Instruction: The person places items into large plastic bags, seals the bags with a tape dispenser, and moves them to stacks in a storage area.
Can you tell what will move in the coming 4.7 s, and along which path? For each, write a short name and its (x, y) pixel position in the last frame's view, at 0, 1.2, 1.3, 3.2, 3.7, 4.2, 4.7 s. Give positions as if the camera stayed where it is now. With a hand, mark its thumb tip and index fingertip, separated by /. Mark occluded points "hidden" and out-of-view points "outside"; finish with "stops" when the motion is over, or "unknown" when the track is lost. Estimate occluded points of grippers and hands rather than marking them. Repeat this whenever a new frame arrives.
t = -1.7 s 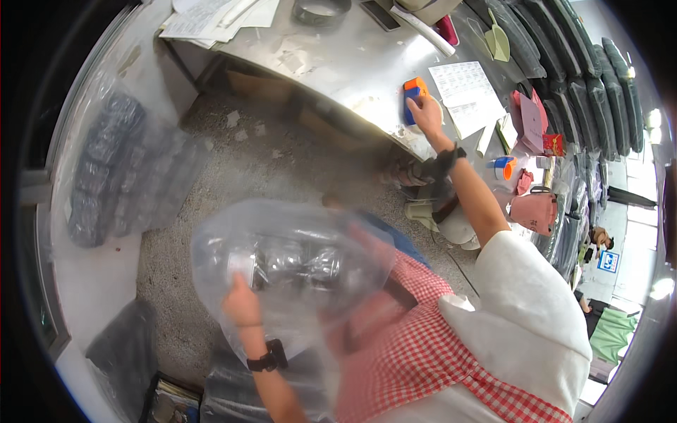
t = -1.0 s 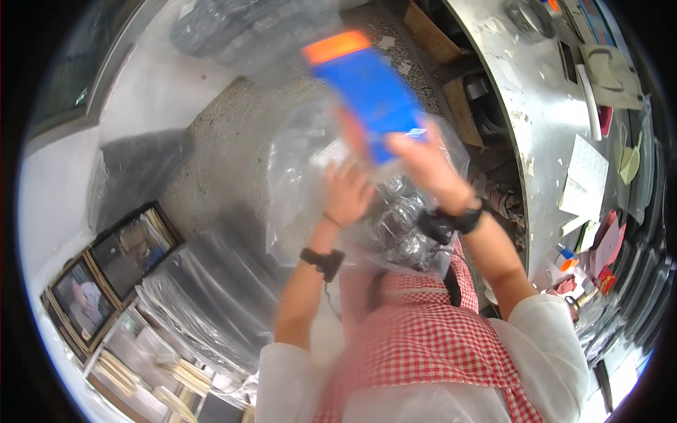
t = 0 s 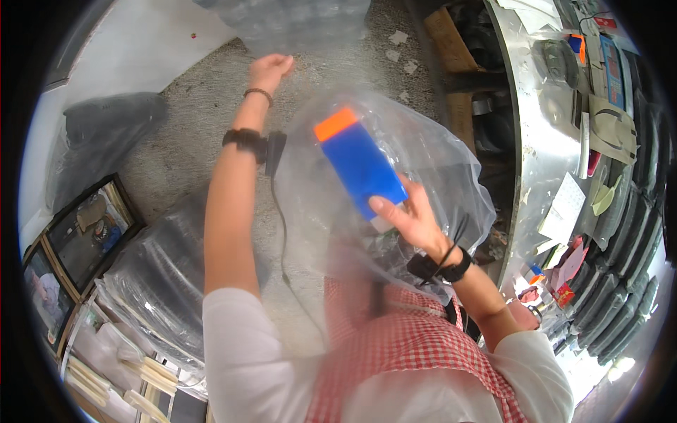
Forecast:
blue and orange tape dispenser: (360, 164) (399, 188) (408, 207) (545, 215) stops
large clear plastic bag of dark items: (391, 190) (374, 137) (367, 134) (432, 164) (448, 240) (440, 242) (455, 227)
left hand: (298, 67)/(297, 70) (407, 186)/(405, 172) (404, 182)/(400, 170) (441, 251)/(444, 228) (383, 326)/(375, 314) (379, 196)/(391, 184) (404, 131)/(407, 130)
right hand: (368, 202)/(366, 176) (429, 228)/(405, 195) (444, 250)/(423, 215) (438, 237)/(440, 236) (479, 306)/(484, 294) (503, 213)/(507, 210) (466, 299)/(467, 293)

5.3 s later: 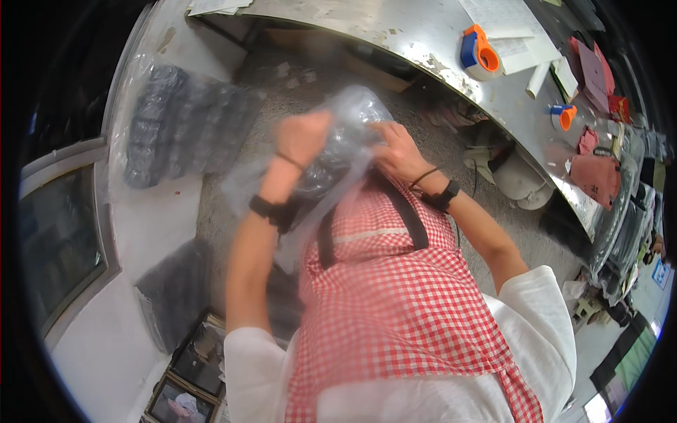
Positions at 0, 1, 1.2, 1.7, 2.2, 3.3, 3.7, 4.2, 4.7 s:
large clear plastic bag of dark items: (323, 159) (309, 190) (308, 189) (327, 195) (325, 190) (327, 172) (315, 167) (338, 162) (347, 157)
left hand: (326, 122)/(321, 124) (279, 245)/(272, 240) (274, 239)/(274, 236) (310, 268)/(308, 266) (303, 251)/(301, 240) (322, 200)/(319, 202) (308, 187)/(306, 196) (345, 171)/(336, 175) (339, 173)/(332, 185)
right hand: (379, 158)/(374, 152) (381, 171)/(377, 163) (377, 164)/(375, 152) (398, 180)/(406, 177) (389, 175)/(379, 168) (337, 203)/(336, 190) (369, 157)/(363, 148) (347, 164)/(352, 162) (467, 63)/(475, 64)

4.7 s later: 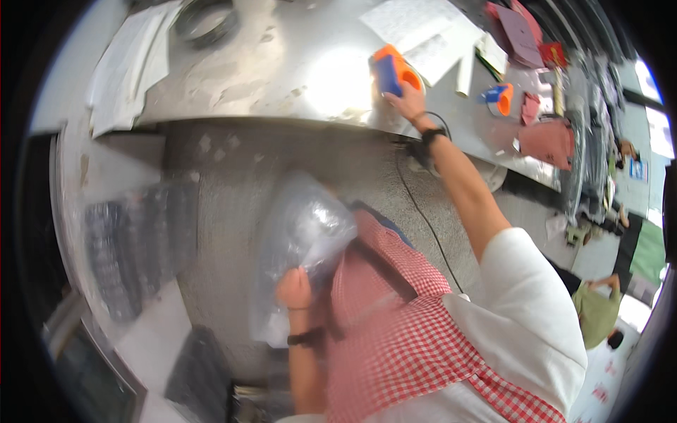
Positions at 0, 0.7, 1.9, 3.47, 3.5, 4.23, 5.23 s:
blue and orange tape dispenser: (395, 74) (275, 260) (326, 310) (372, 155) (379, 139) (369, 77) (369, 77)
large clear plastic bag of dark items: (299, 249) (285, 295) (274, 294) (277, 258) (279, 253) (255, 246) hidden
left hand: (300, 268)/(298, 280) (309, 264)/(306, 270) (277, 332)/(271, 332) (250, 314)/(243, 315) (251, 314)/(241, 316) (262, 326)/(262, 328) unknown
right hand: (385, 93)/(393, 89) (249, 257)/(265, 256) (342, 336)/(336, 310) (349, 186)/(369, 174) (357, 167)/(377, 159) (269, 186)/(267, 154) (123, 217)/(119, 182)

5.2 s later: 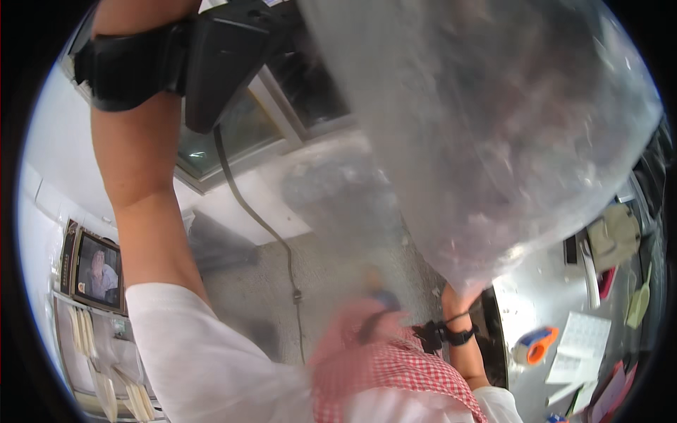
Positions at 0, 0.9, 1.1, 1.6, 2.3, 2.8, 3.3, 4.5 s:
blue and orange tape dispenser: (535, 346) (535, 346) (535, 346) (535, 346) (535, 346) (535, 346) (535, 346) (444, 271)
large clear plastic bag of dark items: (338, 196) (334, 199) (330, 207) (338, 248) (383, 310) (394, 313) (378, 314) (381, 309)
right hand: (465, 259)/(478, 247) (341, 168)/(340, 148) (346, 174)/(340, 157) (377, 198)/(382, 208) (461, 327)/(456, 345) (392, 331)/(393, 315) (346, 275)/(348, 256) (458, 292)/(449, 281)

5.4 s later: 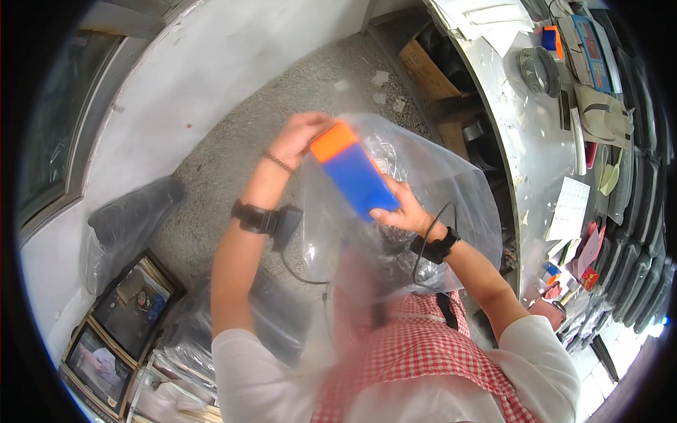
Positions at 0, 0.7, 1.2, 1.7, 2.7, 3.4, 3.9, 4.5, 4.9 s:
blue and orange tape dispenser: (353, 171) (385, 170) (352, 138) (472, 278) (540, 208) (545, 202) stops
large clear plastic bag of dark items: (402, 206) (403, 209) (385, 182) (399, 171) (461, 215) (454, 192) (424, 224) (388, 272) (408, 272)
left hand: (333, 117)/(336, 123) (343, 124)/(329, 121) (457, 250)/(455, 233) (408, 184)/(396, 191) (398, 200)/(395, 204) (421, 189)/(417, 194) (333, 305)/(331, 307) (321, 260)/(310, 239) (372, 272)/(393, 242)
right hand: (369, 214)/(366, 185) (406, 171)/(392, 180) (343, 127)/(344, 133) (482, 299)/(480, 283) (527, 206)/(531, 213) (417, 256)/(413, 248) (458, 291)/(465, 291) (414, 250)/(412, 234) (474, 300)/(480, 284)

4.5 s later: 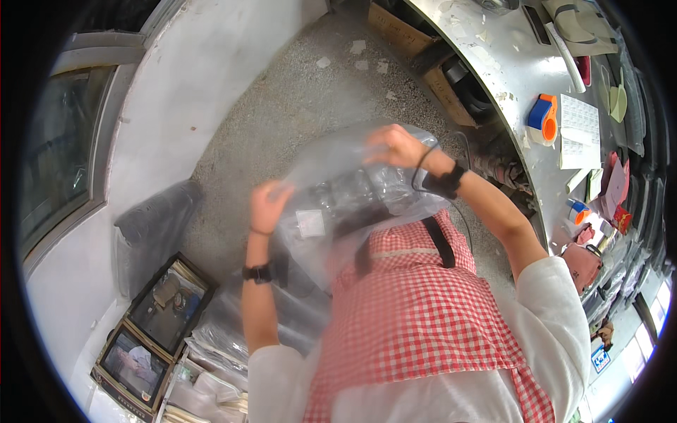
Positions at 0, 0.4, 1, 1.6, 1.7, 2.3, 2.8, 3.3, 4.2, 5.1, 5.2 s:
blue and orange tape dispenser: (543, 118) (543, 118) (543, 118) (543, 118) (543, 118) (543, 118) (543, 118) (543, 118) (543, 118) (534, 112) (526, 122)
large clear plastic bag of dark items: (354, 196) (367, 188) (352, 193) (331, 206) (328, 211) (341, 198) (338, 192) (330, 179) (343, 170) (371, 152) (363, 152)
left hand: (292, 196)/(280, 179) (322, 187)/(326, 147) (345, 206)/(343, 203) (286, 228)/(281, 226) (286, 218)/(280, 216) (293, 224)/(295, 222) (295, 231)/(293, 228) (301, 203)/(295, 205) (326, 182)/(319, 191) (366, 153)/(354, 162) (366, 157)/(356, 166)
right hand: (376, 168)/(372, 154) (461, 217)/(459, 192) (390, 204)/(383, 198) (412, 205)/(406, 201) (415, 204)/(409, 201) (412, 184)/(416, 172) (407, 196)/(409, 190) (353, 206)/(352, 188) (373, 172)/(377, 162) (530, 122)/(534, 124) (534, 128)/(524, 124)

